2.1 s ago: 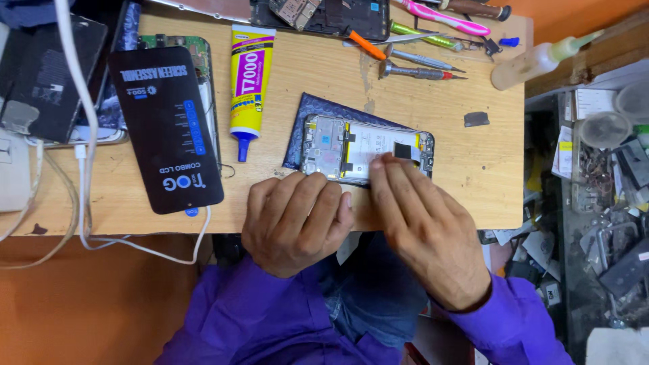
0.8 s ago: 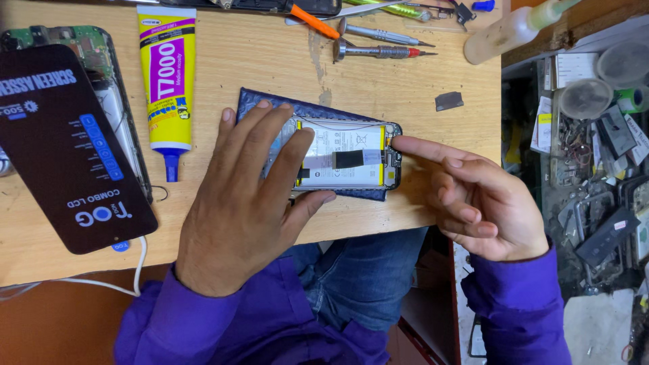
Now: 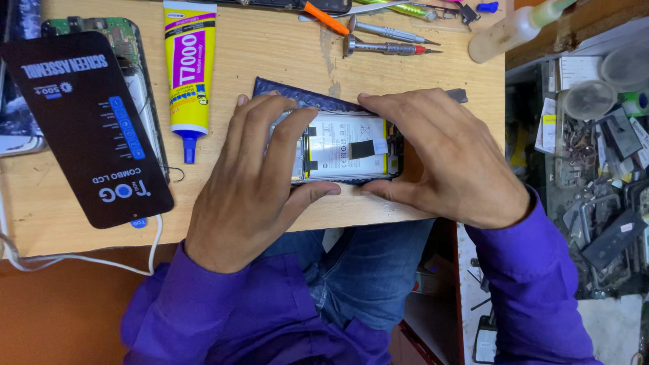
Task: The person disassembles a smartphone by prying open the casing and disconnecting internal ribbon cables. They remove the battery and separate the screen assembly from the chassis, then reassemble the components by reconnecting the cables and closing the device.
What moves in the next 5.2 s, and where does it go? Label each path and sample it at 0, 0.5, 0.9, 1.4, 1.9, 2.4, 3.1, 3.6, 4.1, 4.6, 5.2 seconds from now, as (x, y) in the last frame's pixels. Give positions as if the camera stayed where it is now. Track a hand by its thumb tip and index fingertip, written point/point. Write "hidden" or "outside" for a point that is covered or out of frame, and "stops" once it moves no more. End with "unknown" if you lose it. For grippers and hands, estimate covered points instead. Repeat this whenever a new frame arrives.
phone chassis with battery: (337, 145) (353, 139) (352, 156) (342, 173) (345, 179) (347, 184) (353, 176) (368, 163) (451, 145) (509, 159) (518, 185)
silver-backed screen panel with ribbon cable: hidden hidden hidden hidden hidden (307, 200) (301, 184) (296, 188) (317, 183) (318, 180) (310, 184)
left hand: (336, 195)/(308, 109) (342, 209)/(265, 97) (326, 215)/(274, 141) (324, 252)/(281, 166) (321, 255)/(286, 174) (318, 255)/(287, 180) (311, 241)/(265, 160) (320, 251)/(253, 109) (312, 247)/(226, 72) (310, 244)/(224, 64) (292, 248)/(205, 62)
right hand: (372, 190)/(365, 97) (385, 188)/(371, 111) (388, 211)/(373, 122) (383, 226)/(364, 138) (384, 226)/(366, 140) (389, 229)/(363, 143) (388, 228)/(368, 137) (387, 232)/(380, 130) (419, 240)/(455, 103) (465, 224)/(472, 119) (507, 242)/(545, 129)

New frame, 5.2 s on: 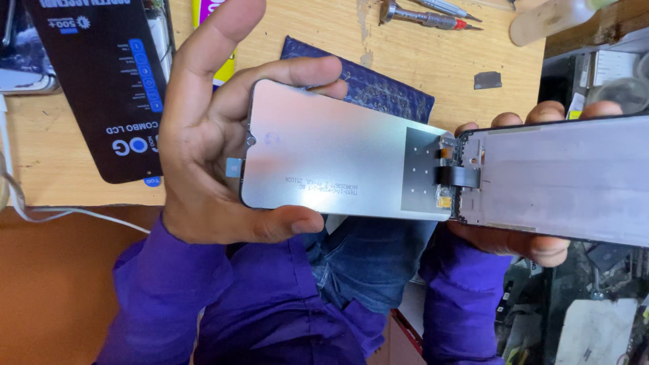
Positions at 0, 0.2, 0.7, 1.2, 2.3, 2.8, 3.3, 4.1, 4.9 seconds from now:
phone chassis with battery: (563, 180) (574, 184) (604, 153) (432, 87) (462, 117) stops
silver-backed screen panel with ribbon cable: (347, 157) (330, 154) (323, 157) (328, 165) (432, 314) (443, 299) (458, 313) (417, 160) (326, 128)
left hand: (327, 225)/(236, 5) (306, 224)/outside (294, 232)/(242, 14) (283, 242)/(250, 32) (372, 331)/(320, 259) (389, 290)/(385, 249) (419, 293)/(429, 271) (377, 269)/(350, 223) (318, 213)/(315, 193)
right hand: (543, 241)/(600, 123) (559, 252)/(612, 134) outside/(601, 130) (504, 85)/(456, 84) outside/(488, 251) (518, 289)/(421, 246) (497, 246)/(410, 251) (453, 206)/(433, 152) (386, 184)/(386, 167)

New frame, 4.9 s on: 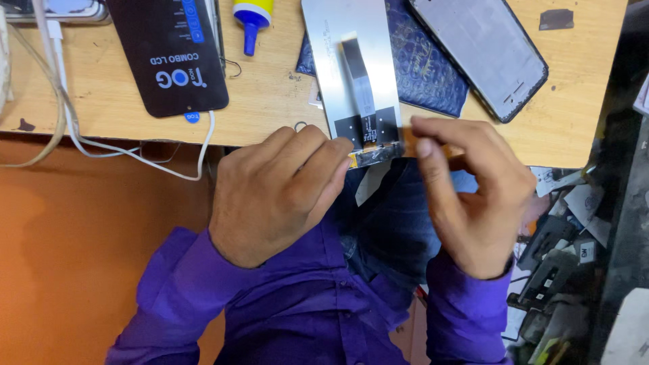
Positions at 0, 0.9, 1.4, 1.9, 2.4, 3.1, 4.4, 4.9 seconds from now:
silver-backed screen panel with ribbon cable: (355, 71) (357, 73) (351, 55) (354, 48) (355, 48) (358, 55) (365, 60) (360, 53)
left hand: (345, 167)/(341, 142) (367, 148)/(367, 141) (389, 151)/(389, 136) (388, 155)/(393, 142) (385, 154)/(395, 136) (391, 160)/(395, 145) (394, 158)/(387, 146) (389, 152)/(377, 132)
right hand: (421, 134)/(420, 113) (416, 144)/(428, 131) (383, 164)/(395, 154) (380, 164)/(395, 153) (380, 162)/(394, 153) (377, 162)/(393, 154) (380, 160)/(392, 160) (375, 162)/(391, 159)

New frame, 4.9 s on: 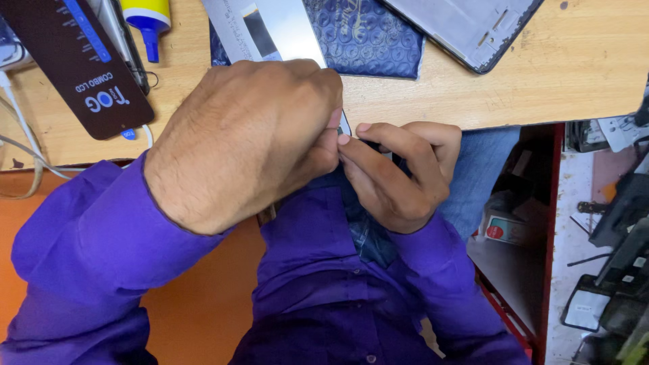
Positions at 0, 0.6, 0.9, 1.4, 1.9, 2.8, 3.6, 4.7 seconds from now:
silver-backed screen panel with ribbon cable: (269, 35) (268, 36) (271, 40) (271, 43) (272, 47) (275, 64) (287, 82) (259, 64)
left hand: (328, 136)/(309, 116) (329, 131)/(314, 107) (333, 145)/(321, 113) (326, 149)/(321, 127) (316, 151)/(317, 131) (298, 161)/(304, 136) (244, 188)/(246, 167) (251, 210)/(238, 206)
right hand: (340, 148)/(342, 142) (338, 147)/(341, 133) (343, 145)/(341, 137) (342, 147)/(339, 138) (341, 150)/(339, 135) (345, 143)/(340, 136) (351, 143)/(345, 135) (281, 139)/(308, 48)

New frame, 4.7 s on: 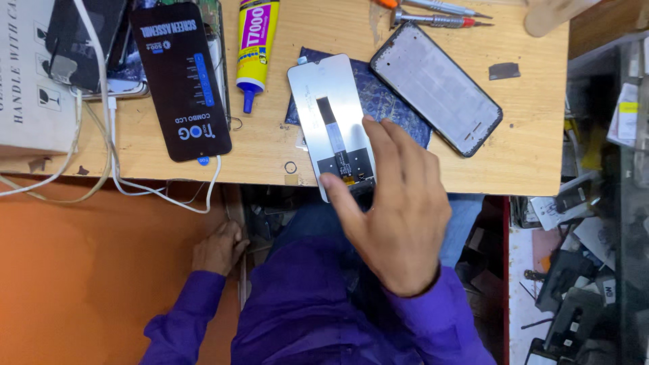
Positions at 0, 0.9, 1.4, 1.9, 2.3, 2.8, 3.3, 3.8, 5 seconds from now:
phone chassis with battery: (436, 89) (436, 89) (444, 84) (473, 127) (477, 185) (450, 172) (441, 169) (451, 156) (427, 147)
silver-backed screen panel with ribbon cable: (333, 127) (325, 103) stops
left hand: (245, 241)/(233, 236) (306, 225)/(299, 214) (360, 172)/(352, 147) (427, 117)/(416, 78) (431, 182)/(421, 132) (415, 172)/(404, 150) (421, 171)/(398, 150) (418, 171)/(425, 151) (413, 161)/(400, 150)
right hand: (331, 179)/(371, 123) (403, 131)/(454, 70) (442, 118)/(480, 61) (474, 162)/(514, 123) (472, 202)/(519, 203) (456, 188)/(492, 183) (453, 183)/(487, 184) (463, 173)/(477, 149) (458, 162)/(451, 143)

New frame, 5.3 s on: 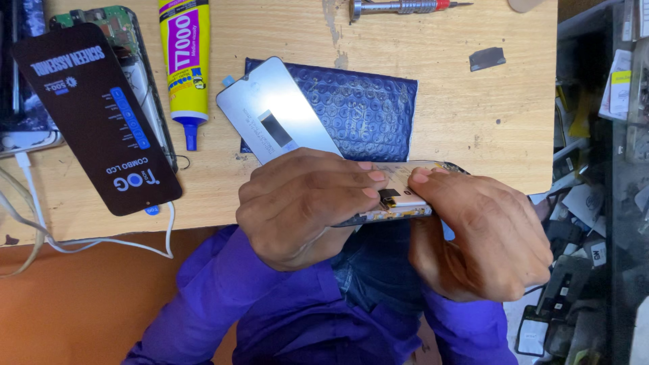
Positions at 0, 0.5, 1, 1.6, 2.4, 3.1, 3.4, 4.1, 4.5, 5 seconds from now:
phone chassis with battery: (400, 193) (397, 186) (550, 207) (483, 235) (500, 245) (439, 224) (403, 250) (227, 220) (177, 216) (239, 173)
silver-backed screen panel with ribbon cable: (274, 120) (274, 120) (274, 120) (274, 120) (274, 120) (274, 120) (274, 120) (274, 120) (271, 117) (485, 285)
left hand: (385, 194)/(370, 192) (395, 186)/(383, 164) (479, 229)/(480, 186) (435, 222)/(464, 213) (438, 250)/(448, 224) (368, 232)/(391, 235) (330, 235)/(370, 227) (117, 183)/(250, 133) (58, 205)/(182, 125) (114, 140)/(257, 74)
right hand: (434, 188)/(427, 167) (428, 179)/(428, 165) (484, 211)/(532, 178) (487, 224)/(512, 211) (513, 305)/outside (585, 285)/(453, 203) (541, 283)/(422, 215) (366, 171)/(393, 133) (268, 178)/(322, 93) (536, 338)/(475, 220)

